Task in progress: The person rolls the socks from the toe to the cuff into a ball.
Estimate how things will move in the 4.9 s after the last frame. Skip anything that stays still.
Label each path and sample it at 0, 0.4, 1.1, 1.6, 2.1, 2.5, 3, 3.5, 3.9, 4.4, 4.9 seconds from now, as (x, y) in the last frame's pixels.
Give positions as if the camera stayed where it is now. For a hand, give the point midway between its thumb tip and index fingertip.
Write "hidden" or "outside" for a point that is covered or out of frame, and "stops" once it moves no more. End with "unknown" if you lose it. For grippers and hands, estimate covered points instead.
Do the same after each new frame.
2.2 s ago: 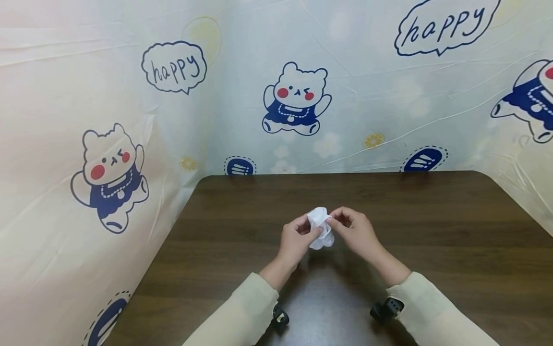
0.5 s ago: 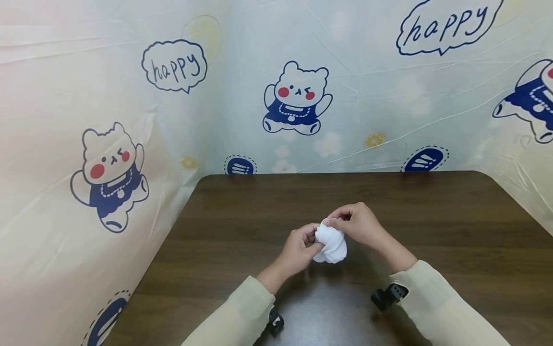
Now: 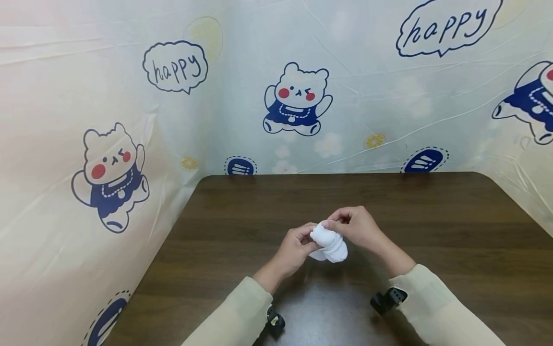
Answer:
white sock bundle: (328, 242) (329, 240) (329, 241) (326, 239) (323, 236) (320, 228) (321, 230) (319, 234) (323, 234) (322, 231) (324, 230)
left hand: (317, 239) (313, 232) (318, 231) (312, 231) (310, 226) (309, 220) (305, 221) (307, 228) (312, 230) (306, 228) (306, 227)
right hand: (319, 227) (324, 226) (324, 228) (325, 231) (327, 247) (329, 236) (329, 239) (328, 242) (331, 242) (331, 240) (337, 233)

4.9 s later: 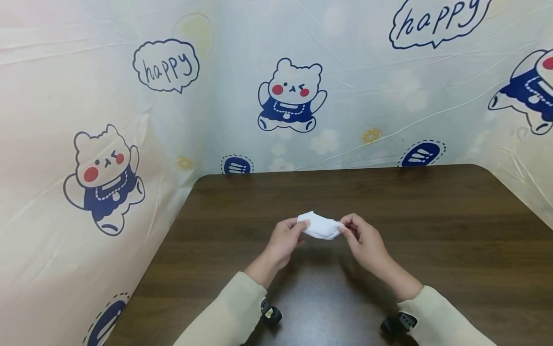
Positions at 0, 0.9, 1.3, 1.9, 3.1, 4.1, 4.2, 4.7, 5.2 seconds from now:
white sock bundle: (320, 227) (320, 233) (319, 233) (322, 234) (324, 229) (329, 222) (330, 222) (327, 219) (325, 215)
left hand: (302, 225) (306, 224) (306, 224) (311, 221) (315, 216) (312, 216) (312, 217) (312, 217) (312, 212)
right hand: (333, 230) (328, 242) (328, 243) (328, 243) (326, 227) (329, 225) (329, 224) (327, 219) (328, 217)

